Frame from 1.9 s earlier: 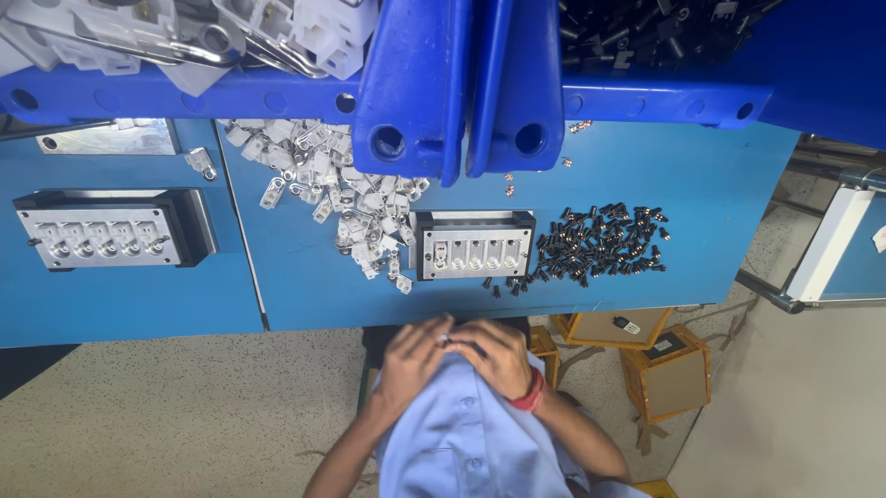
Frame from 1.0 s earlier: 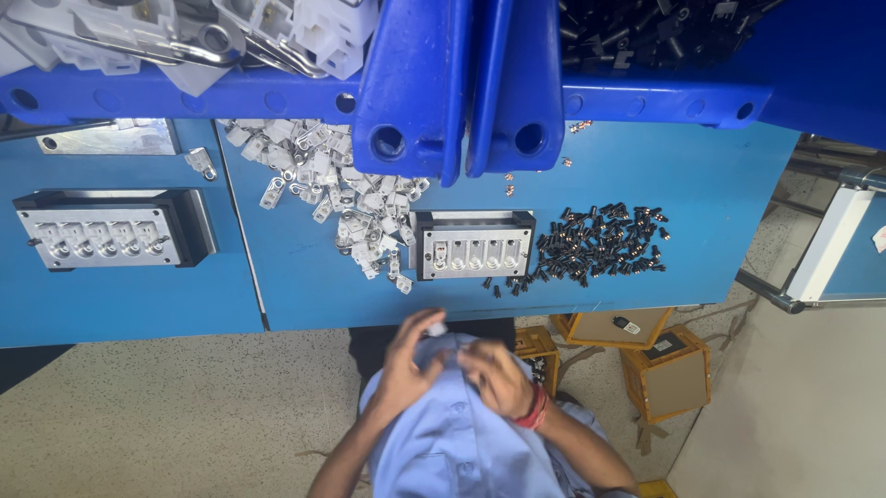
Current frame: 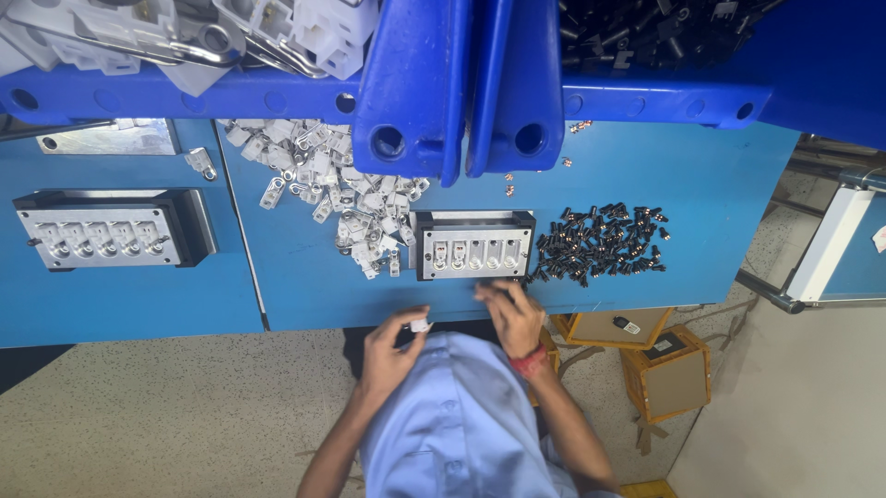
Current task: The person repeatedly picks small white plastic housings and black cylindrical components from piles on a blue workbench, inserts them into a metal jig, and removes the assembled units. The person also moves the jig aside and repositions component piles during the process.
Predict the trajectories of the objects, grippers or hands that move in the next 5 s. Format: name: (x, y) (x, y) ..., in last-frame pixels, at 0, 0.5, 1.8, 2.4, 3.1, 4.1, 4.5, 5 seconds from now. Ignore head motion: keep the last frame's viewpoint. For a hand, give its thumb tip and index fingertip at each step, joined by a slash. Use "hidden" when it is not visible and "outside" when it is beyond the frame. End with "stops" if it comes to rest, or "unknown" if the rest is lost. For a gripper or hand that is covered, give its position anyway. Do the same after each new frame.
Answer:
white plastic housing: (419, 325) (437, 339) (479, 252) stops
white plastic housing: (395, 266) (395, 266) (393, 263) (451, 317) (444, 330) (500, 254) stops
white plastic housing: (368, 268) (368, 268) (368, 268) (368, 268) (368, 268) (369, 274) (373, 313) (452, 335)
black cylindrical component: (480, 288) (456, 330) hidden hidden hidden hidden hidden hidden
left hand: (422, 332)/(421, 315) (440, 345)/(446, 322) (385, 292)/(399, 268) (455, 321)/(453, 305) (446, 335)/(454, 313) (392, 280)/(363, 275) (375, 314)/(376, 298) (456, 340)/(463, 318)
right hand: (483, 296)/(482, 291) (468, 335)/(466, 328) (477, 275)/(494, 244) (483, 344)/(483, 329) (484, 355)/(477, 344) (492, 267)/(506, 243) (511, 297)/(520, 285) (477, 373)/(477, 358)

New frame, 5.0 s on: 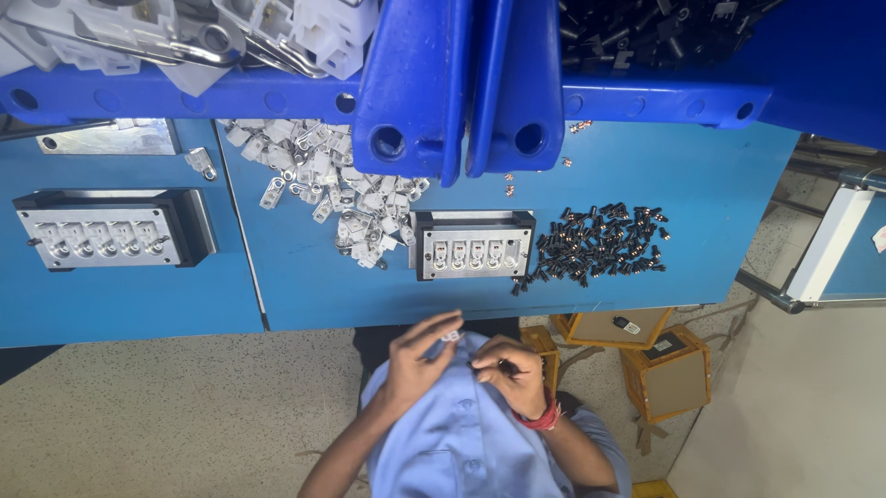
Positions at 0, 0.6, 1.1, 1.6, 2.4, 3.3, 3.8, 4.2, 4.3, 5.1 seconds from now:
white plastic housing: (450, 336) (441, 328) (454, 336) (442, 332) (514, 250) hidden hidden hidden hidden (512, 250)
left hand: (454, 341)/(461, 319) (444, 333)/(446, 310) (456, 343)/(463, 319) (444, 343)/(451, 320) (448, 348)/(445, 315) (777, 49)/outside unknown
right hand: (475, 374)/(476, 359) (454, 346)/(457, 327) (474, 340)/(477, 323) (463, 379)/(463, 370) (502, 267)/(519, 242) (635, 264)/(638, 247) (619, 153)/(622, 139) (538, 87)/(533, 72) (548, 109)/(544, 95) (547, 329)/(552, 312)

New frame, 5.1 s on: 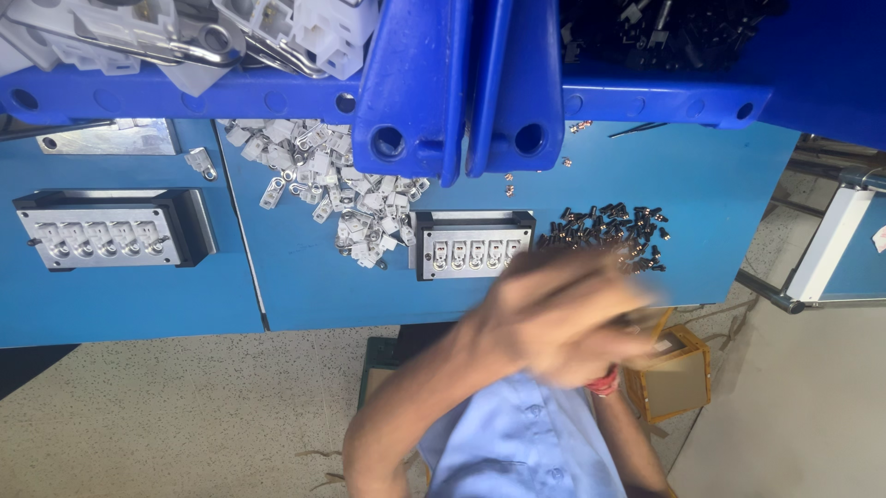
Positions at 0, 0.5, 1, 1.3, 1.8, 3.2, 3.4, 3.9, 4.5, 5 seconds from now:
handful of black plastic parts: hidden (522, 371) (533, 376) (528, 376) (526, 323) (506, 335) (507, 336) (506, 341) (514, 327) (522, 321)
left hand: (646, 348)/(639, 306) (522, 381)/(526, 369) (538, 386)/(538, 389) (529, 382)/(520, 390) (543, 324)/(535, 343) (527, 339)/(536, 330) (525, 338)/(535, 327) (521, 338)/(531, 334) (513, 320)/(524, 322) (527, 318)/(535, 315)
right hand: (546, 331)/(551, 315) (534, 381)/(527, 362) (546, 395)/(544, 374) (535, 393)/(542, 375) (541, 331)/(546, 317) (580, 191)/(584, 183) (600, 159)/(606, 143) (581, 178)/(580, 173) (529, 345)/(537, 329) (524, 337)/(538, 321)

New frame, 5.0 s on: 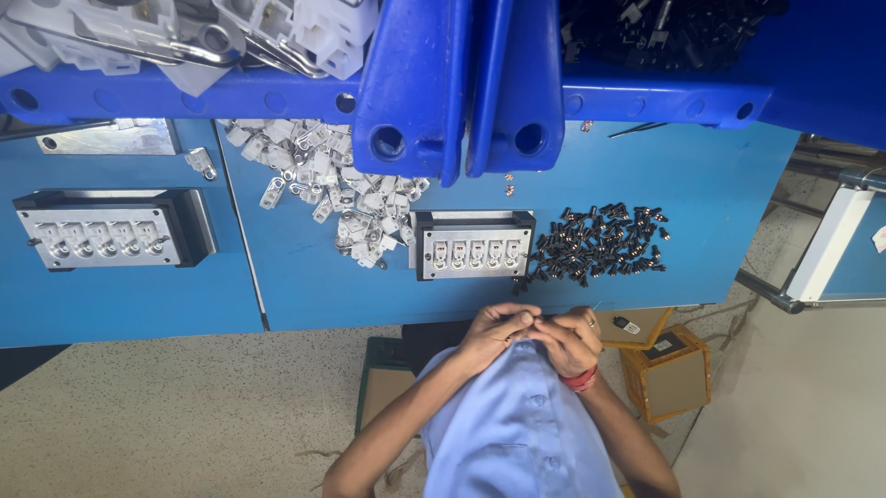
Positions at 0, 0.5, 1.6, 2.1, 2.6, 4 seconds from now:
handful of black plastic parts: (523, 320) (506, 309) (486, 315) (523, 325) (525, 334) (444, 337)
left hand: (528, 316)/(536, 314) (525, 306)/(525, 303) (505, 313)/(510, 307) (543, 328)/(542, 323) (542, 334)/(539, 328) (456, 342)/(461, 335)
right hand: (525, 335)/(539, 319) (536, 295)/(541, 270) (615, 207)/(602, 209) (548, 331)/(554, 320) (546, 340)/(545, 318) (476, 357)/(477, 348)

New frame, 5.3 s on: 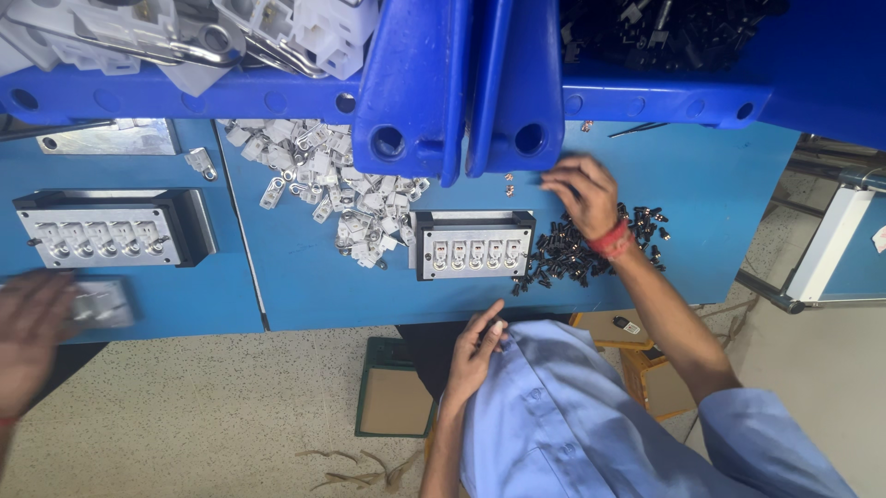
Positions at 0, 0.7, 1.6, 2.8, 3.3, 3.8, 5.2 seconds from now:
handful of black plastic parts: (489, 326) (474, 329) (466, 317) (504, 341) (487, 309) (477, 320) (482, 320)
left hand: (500, 328)/(502, 304) (493, 344)/(493, 333) (483, 313)/(488, 305) (519, 353)/(507, 335) (503, 306)/(502, 303) (500, 319)/(500, 312) (500, 320)/(504, 310)
right hand: (544, 190)/(548, 181) (496, 344)/(505, 333) (546, 206)/(562, 193) (514, 348)/(522, 334) (577, 257)/(586, 248) (550, 194)/(553, 192) (540, 231)/(542, 220)

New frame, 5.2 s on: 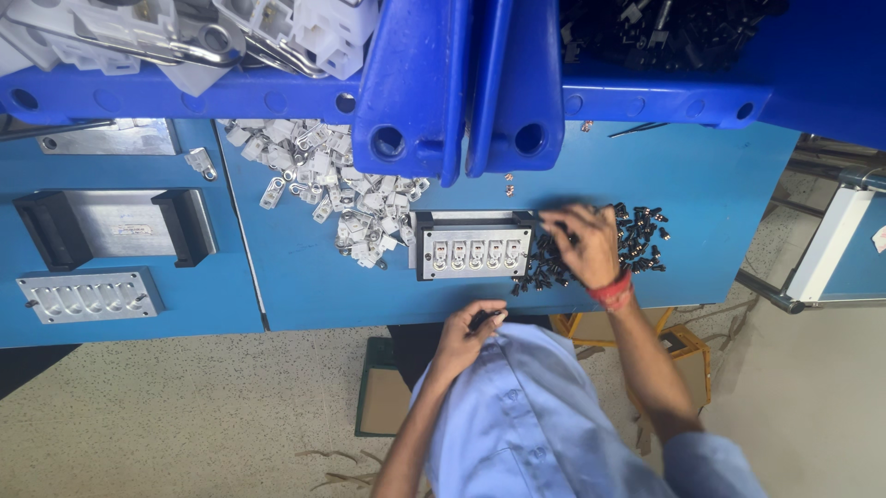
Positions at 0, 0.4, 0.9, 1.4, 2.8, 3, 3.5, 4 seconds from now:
handful of black plastic parts: (482, 318) (478, 326) (479, 325) (489, 315) (444, 333) (449, 333) (490, 328) (496, 317)
small copper contact: (509, 191) (506, 190) (504, 328) hidden hidden hidden hidden hidden
left hand: (500, 318)/(504, 308) (499, 322)/(501, 312) (497, 329)/(499, 302) (504, 320)/(508, 308) (462, 340)/(466, 325) (460, 343)/(460, 319) (510, 341)/(502, 317) (502, 319)/(505, 301)
right hand: (540, 229)/(542, 217) (507, 200)/(519, 191) (504, 338)/(516, 328) (525, 295)/(540, 277) (525, 243)/(522, 243) (481, 352)/(483, 345) (524, 341)/(519, 325) (528, 201)/(537, 187)

